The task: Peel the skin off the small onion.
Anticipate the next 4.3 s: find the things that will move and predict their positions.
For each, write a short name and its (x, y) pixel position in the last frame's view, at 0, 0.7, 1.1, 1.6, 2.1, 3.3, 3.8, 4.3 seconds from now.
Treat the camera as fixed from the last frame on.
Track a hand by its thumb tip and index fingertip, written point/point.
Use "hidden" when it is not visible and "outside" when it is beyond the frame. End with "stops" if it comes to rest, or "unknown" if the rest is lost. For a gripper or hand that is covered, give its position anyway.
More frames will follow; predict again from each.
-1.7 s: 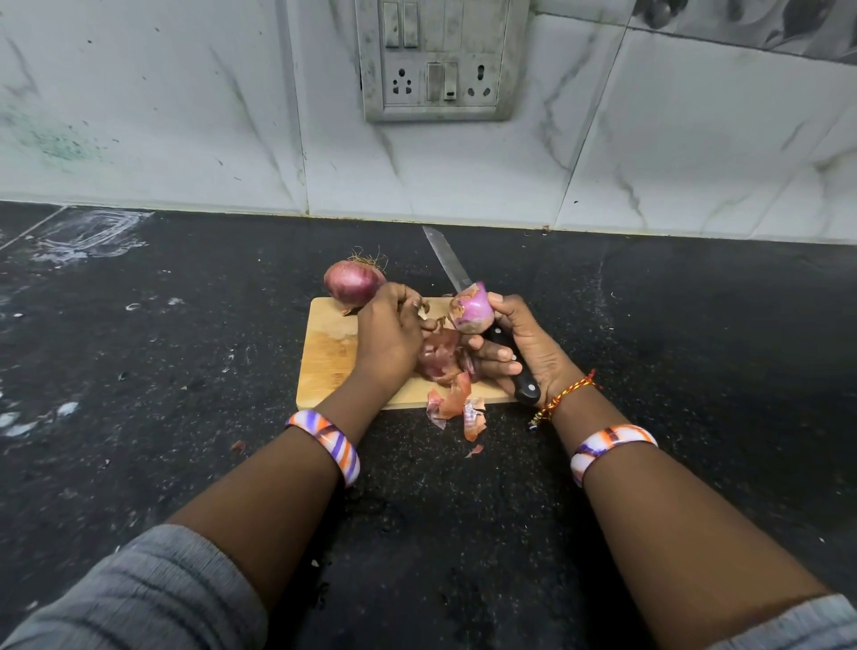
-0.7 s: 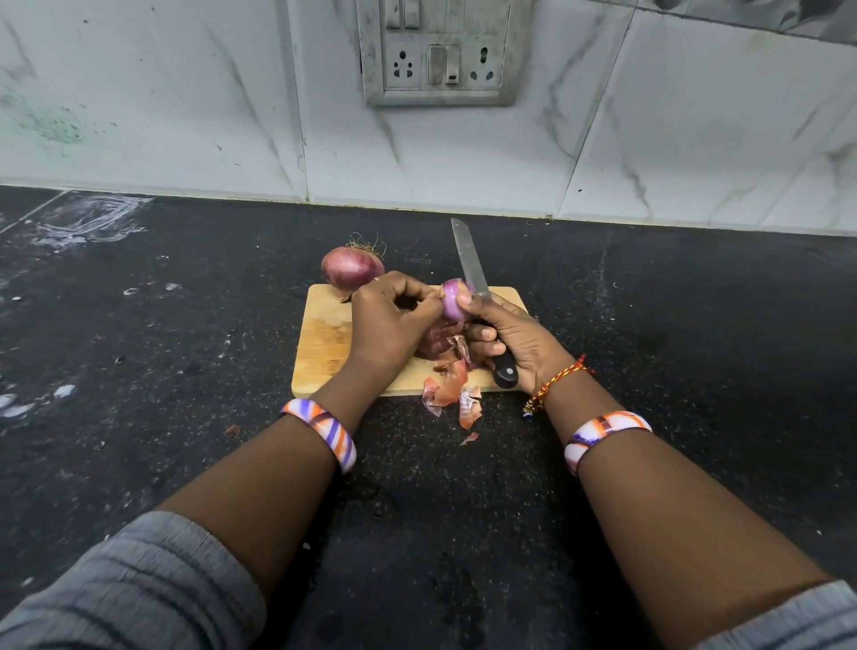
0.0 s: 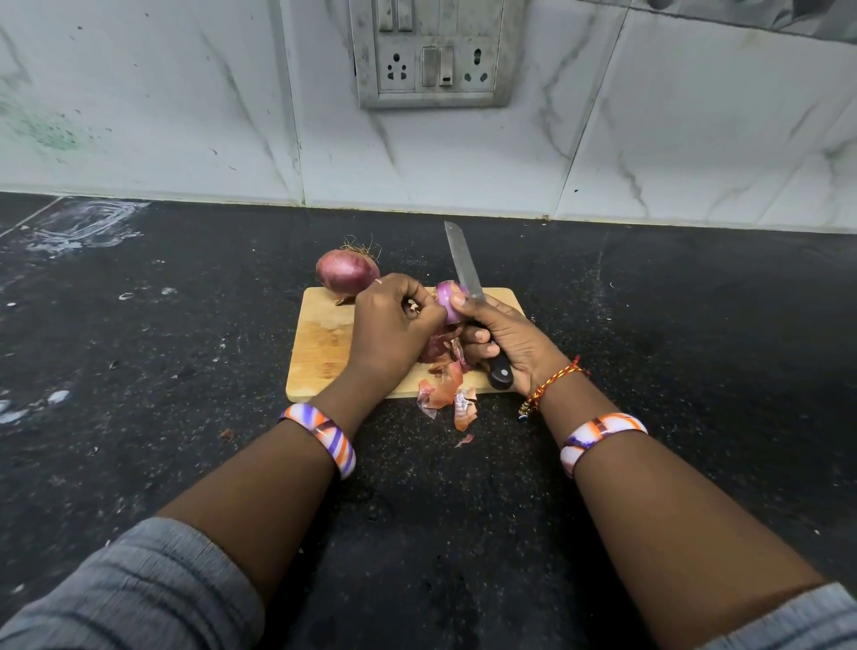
small purple onion: (450, 302) (475, 288) (460, 294) (454, 298) (455, 297) (450, 303) (459, 297) (451, 299)
left hand: (432, 306)/(430, 309) (411, 297)/(415, 299) (409, 282)/(424, 273) (402, 289)/(424, 276) (397, 295)/(423, 290) (425, 306)/(425, 310) (412, 294)/(414, 296) (417, 280)/(420, 268)
right hand: (450, 303)/(450, 299) (484, 276)/(464, 303) (468, 287)/(461, 297) (458, 302)/(468, 296) (460, 302)/(468, 296) (449, 312)/(453, 302) (464, 289)/(454, 310) (461, 307)/(457, 289)

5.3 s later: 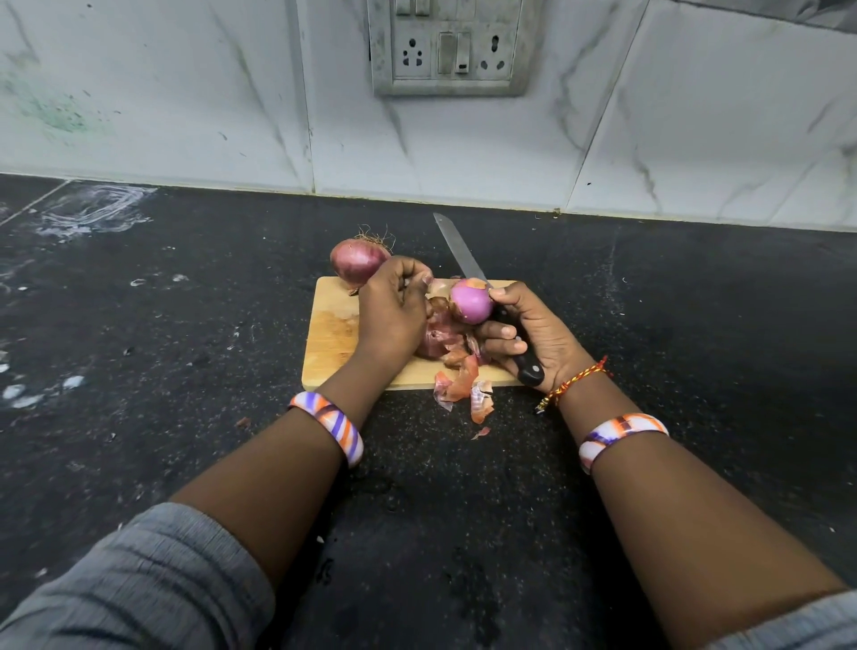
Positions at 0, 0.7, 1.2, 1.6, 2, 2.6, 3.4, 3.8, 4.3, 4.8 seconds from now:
small purple onion: (470, 302) (473, 298) (471, 301) (473, 302) (477, 301) (478, 300) (477, 305) (472, 300) (483, 287) (513, 272)
black-handled knife: (490, 296) (495, 295) (494, 296) (496, 293) (498, 293) (499, 293) (493, 293) (497, 291) (501, 297) (530, 288)
left hand: (418, 275)/(426, 273) (427, 267)/(436, 268) (429, 272)/(441, 273) (453, 282)/(455, 276) (458, 286)/(460, 276) (456, 287)/(459, 279) (471, 297)/(452, 298) (427, 278)/(437, 276) (473, 338)/(440, 267) (491, 379)/(478, 317)
right hand: (482, 294)/(463, 291) (481, 290)/(481, 290) (478, 292)/(480, 294) (474, 296)/(474, 292) (477, 291)/(477, 290) (477, 293)/(477, 290) (470, 302)/(465, 290) (481, 294)/(485, 296) (497, 281)/(476, 290) (530, 266)/(497, 279)

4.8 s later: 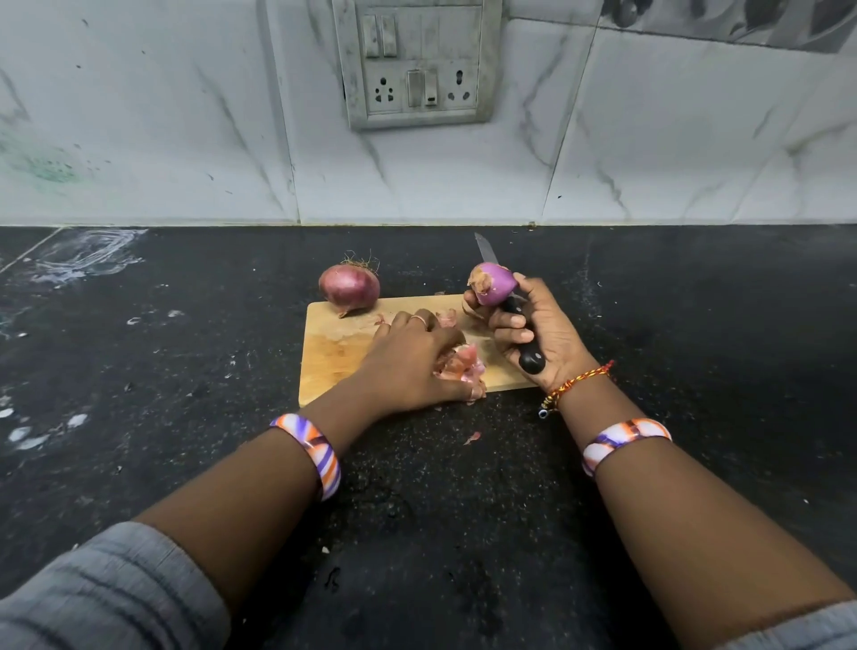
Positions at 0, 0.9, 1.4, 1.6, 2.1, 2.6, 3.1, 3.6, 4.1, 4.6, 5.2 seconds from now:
small purple onion: (491, 284) (503, 284) (510, 258) (503, 260) (505, 254) (503, 254) (498, 260) (505, 262) (502, 273) (481, 265) (484, 261)
black-handled knife: (509, 298) (523, 279) (529, 267) (523, 264) (524, 263) (526, 261) (522, 267) (522, 268) (513, 273) (513, 263) (518, 241)
pile of onion peels: (449, 359) (446, 337) stops
left hand: (479, 385)/(463, 328) (510, 308)/(512, 255) (487, 260)/(495, 229) (493, 251)/(489, 223) (490, 254)/(487, 242) (490, 251)/(483, 240) (475, 254)/(475, 258) (474, 249)/(484, 240) (485, 255)/(486, 245) (484, 270)/(485, 254) (476, 257)/(458, 276)
right hand: (507, 277)/(477, 291) (517, 275)/(506, 285) (517, 249)/(505, 257) (510, 249)/(500, 257) (512, 245)/(498, 255) (514, 243)/(501, 256) (504, 250)/(492, 261) (513, 246)/(494, 260) (502, 255)/(487, 270) (496, 247)/(487, 261) (482, 274)/(486, 238)

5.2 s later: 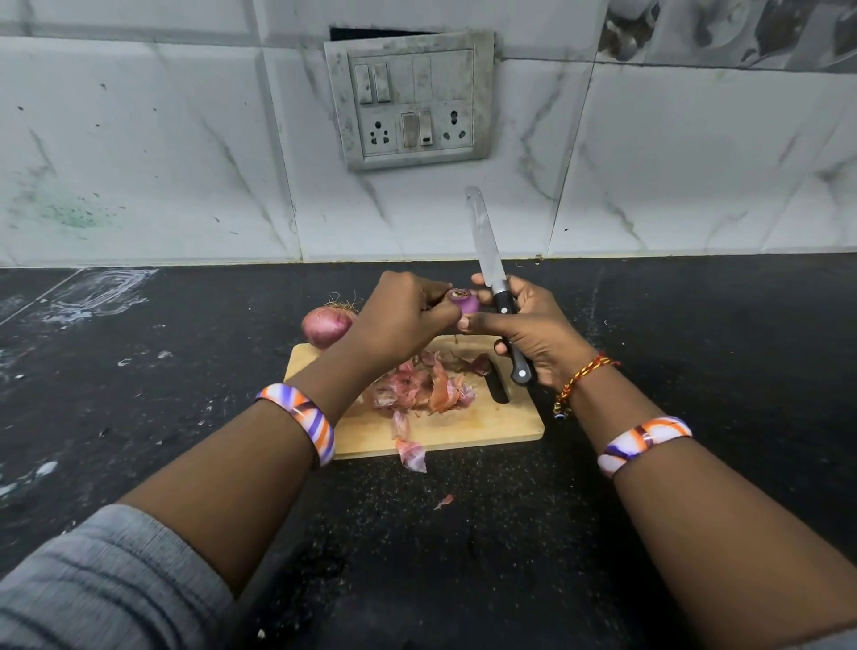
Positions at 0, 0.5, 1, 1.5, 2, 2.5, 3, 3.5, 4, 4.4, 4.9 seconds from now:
small purple onion: (463, 306) (465, 306) (466, 299) (480, 277) (474, 300) (469, 317) (461, 310) (472, 293) (476, 278) (462, 306) (467, 313)
left hand: (453, 303)/(437, 321) (432, 299)/(444, 289) (440, 289)/(445, 290) (412, 312)/(413, 320) (455, 280)/(456, 286) (454, 303)/(453, 307) (445, 294)/(436, 297) (431, 276)/(441, 287) (416, 302)/(413, 304) (440, 293)/(453, 290) (457, 311)/(454, 315)
right hand: (459, 321)/(468, 281) (463, 317)/(476, 283) (458, 309)/(479, 278) (477, 291)/(472, 286) (472, 314)/(472, 291) (471, 327)/(474, 295) (457, 322)/(467, 292) (477, 307)/(479, 284) (489, 287)/(477, 280) (465, 321)/(462, 292) (454, 336)/(453, 303)

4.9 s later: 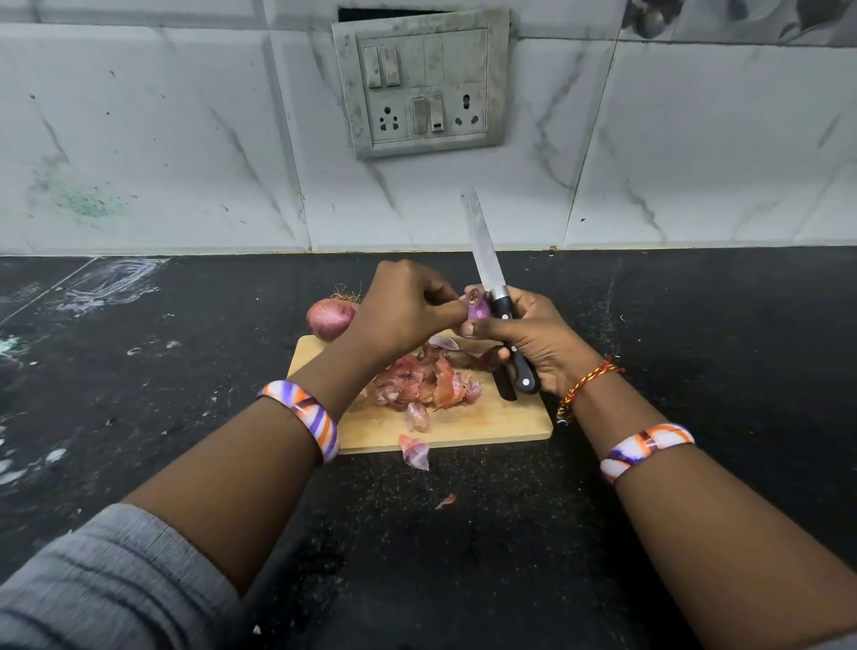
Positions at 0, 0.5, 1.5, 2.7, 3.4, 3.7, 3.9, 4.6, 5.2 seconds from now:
small purple onion: (474, 307) (470, 302) (479, 279) (481, 295) (504, 305) (525, 334) (539, 344) (470, 349) (485, 331)
black-handled knife: (498, 290) (509, 283) (505, 305) (506, 309) (537, 306) (558, 331) (576, 350) (505, 332) (521, 322)
pile of onion peels: (424, 379) (424, 379) (424, 379) (424, 379) (424, 379) (424, 379) (424, 381) (385, 381) (353, 373)
left hand: (464, 305)/(461, 309) (432, 290)/(423, 311) (463, 285)/(465, 257) (472, 294)/(453, 302) (429, 306)/(429, 312) (485, 328)/(481, 307) (508, 390)/(512, 343) (453, 464)/(445, 344) (464, 374)/(460, 338)
right hand: (461, 331)/(460, 296) (469, 316)/(472, 282) (493, 273)/(465, 294) (482, 290)/(467, 299) (501, 305)/(499, 308) (512, 336)/(521, 336) (518, 339)/(530, 348) (443, 347)/(485, 338) (463, 328)/(500, 331)

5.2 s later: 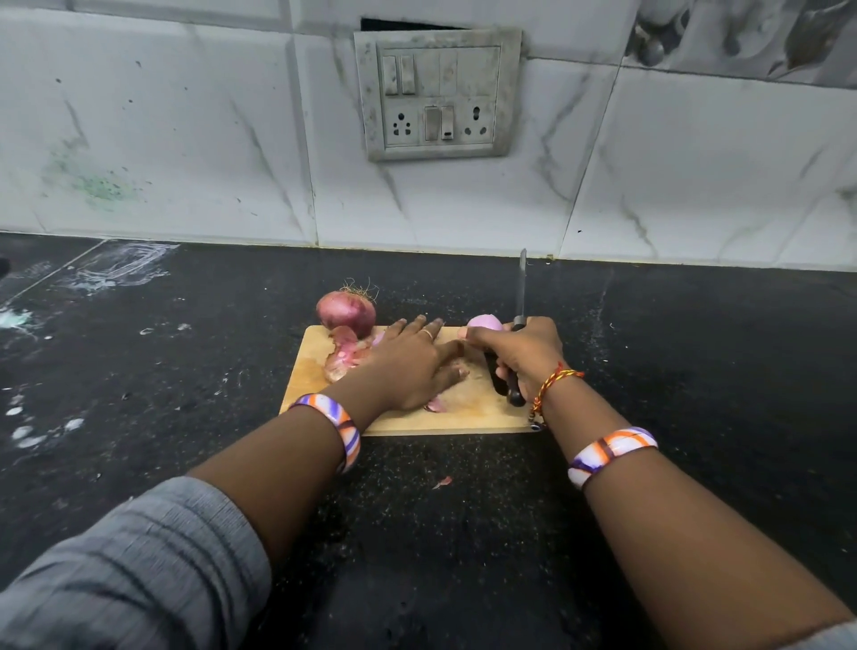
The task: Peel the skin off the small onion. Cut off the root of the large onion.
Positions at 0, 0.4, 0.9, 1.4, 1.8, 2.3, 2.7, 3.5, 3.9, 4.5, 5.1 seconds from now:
small purple onion: (485, 330) (467, 338) (450, 341) (446, 343) (452, 343) (460, 333) (464, 339) stops
black-handled knife: (518, 323) (497, 325) (482, 327) (477, 327) (484, 327) (497, 322) (506, 323) (442, 367) (463, 364) (408, 375) (397, 384)
large red onion with roots: (345, 312) (345, 312) (345, 312) (345, 312) (345, 312) (345, 312) (350, 312) (354, 343) stops
pile of onion peels: (362, 360) (311, 376) (279, 383) (201, 410) (206, 390) stops
left hand: (463, 369)/(460, 336) (401, 354)/(392, 355) (374, 363)/(364, 368) (298, 376)/(288, 345) (421, 411)/(426, 371) (330, 337)/(325, 325) (386, 336)/(353, 286) (376, 364)/(368, 310) (387, 351)/(379, 312) (353, 300)/(342, 310) (375, 297)/(362, 311)
right hand: (464, 326)/(498, 331) (438, 335)/(480, 329) (424, 348)/(463, 332) (416, 348)/(457, 332) (429, 344)/(461, 337) (441, 330)/(476, 328) (451, 332)/(482, 324) (432, 384)/(420, 374) (457, 359)/(442, 355) (415, 380)/(399, 328) (398, 390)/(390, 342)

